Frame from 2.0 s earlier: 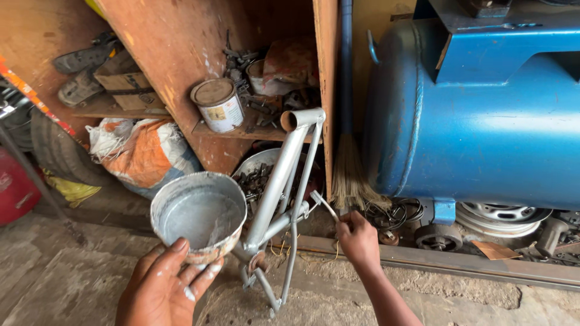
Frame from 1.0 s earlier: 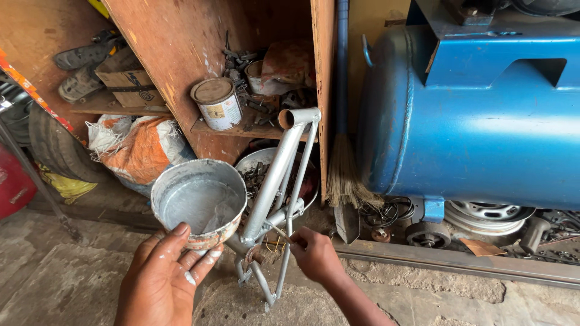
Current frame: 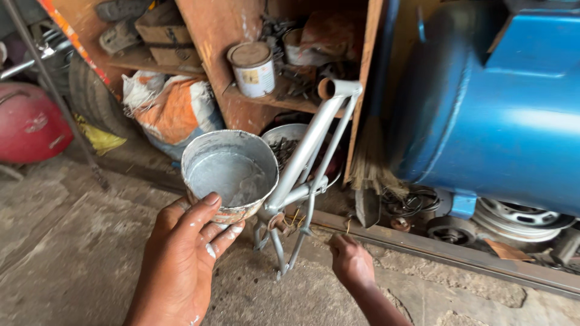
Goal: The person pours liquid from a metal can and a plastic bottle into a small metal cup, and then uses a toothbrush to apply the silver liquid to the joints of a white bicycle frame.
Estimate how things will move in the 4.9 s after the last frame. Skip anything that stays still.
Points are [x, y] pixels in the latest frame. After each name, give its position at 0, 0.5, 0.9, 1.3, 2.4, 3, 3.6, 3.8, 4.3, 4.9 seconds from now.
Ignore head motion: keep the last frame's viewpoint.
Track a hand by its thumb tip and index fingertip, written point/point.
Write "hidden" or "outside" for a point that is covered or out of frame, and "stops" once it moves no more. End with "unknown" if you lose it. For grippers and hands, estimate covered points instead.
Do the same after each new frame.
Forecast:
small metal cup: [230, 175] [226, 174] [222, 175] [217, 174] [353, 296] hidden hidden hidden hidden hidden
white toothbrush: [322, 239] hidden hidden hidden [400, 127] [447, 92] [490, 69] [485, 69] [377, 47] [383, 95]
silver-white bicycle frame: [301, 172] [301, 172] [301, 172] [301, 172] [301, 172] [301, 172] [314, 170] [310, 173] [293, 204] [288, 225]
left hand: [208, 200]/[218, 195] [205, 199]/[209, 195] [202, 201]/[206, 196] [196, 198]/[197, 198] [336, 276]/[332, 279] [351, 220]/[335, 216] [336, 82]/[320, 96] [334, 98]/[313, 100] [282, 168]/[275, 160] [271, 168]/[247, 139]
right hand: [332, 243]/[331, 245] [334, 226]/[330, 234] [329, 236]/[328, 244] [309, 250]/[310, 252] [385, 156]/[389, 156] [421, 121]/[417, 126] [451, 96]/[446, 104] [445, 98]/[441, 105] [361, 82]/[348, 83] [367, 135]/[339, 138]

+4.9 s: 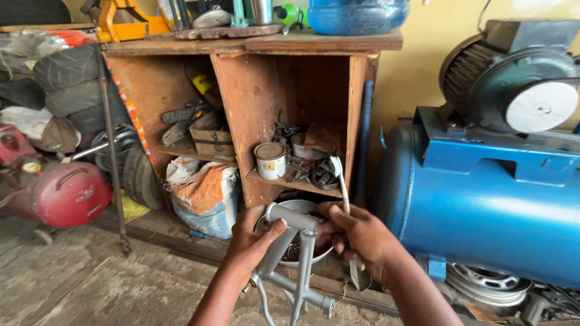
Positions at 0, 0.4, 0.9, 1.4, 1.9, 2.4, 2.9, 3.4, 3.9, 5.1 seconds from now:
white toothbrush: [343, 190] [317, 206] [329, 200] [316, 226] [289, 246] [290, 233] [303, 228] [295, 230] [284, 269] [274, 272]
silver-white bicycle frame: [292, 264] [282, 267] [274, 278] [285, 293] [277, 297] [271, 300] [267, 293] [269, 293] [266, 285] [260, 263]
left hand: [285, 225]/[268, 210] [300, 249]/[253, 190] [268, 256]/[250, 192] [273, 283]/[270, 200] [268, 298]/[259, 204] [264, 299]/[253, 204] [242, 300]/[245, 209] [243, 298]/[250, 211] [241, 285]/[242, 208] [244, 252]/[225, 197]
right hand: [336, 209]/[323, 211] [311, 219]/[299, 213] [319, 217]/[314, 220] [336, 231]/[328, 218] [307, 238]/[298, 234] [309, 232]/[303, 232] [315, 251]/[308, 242] [308, 252]/[304, 245] [292, 302]/[289, 288] [273, 289]/[274, 283]

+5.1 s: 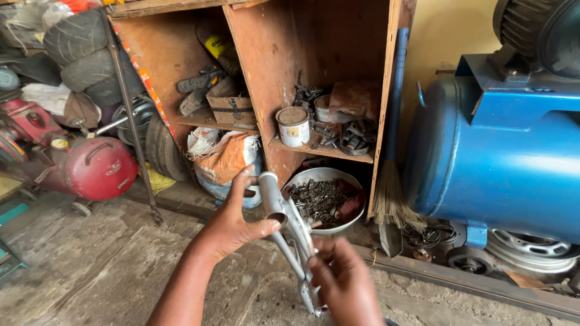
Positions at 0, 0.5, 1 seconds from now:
white toothbrush: [308, 246] outside outside
left hand: [276, 228]/[249, 167] [269, 210]/[243, 179] [294, 198]/[270, 171]
right hand: [309, 264]/[309, 258] outside outside

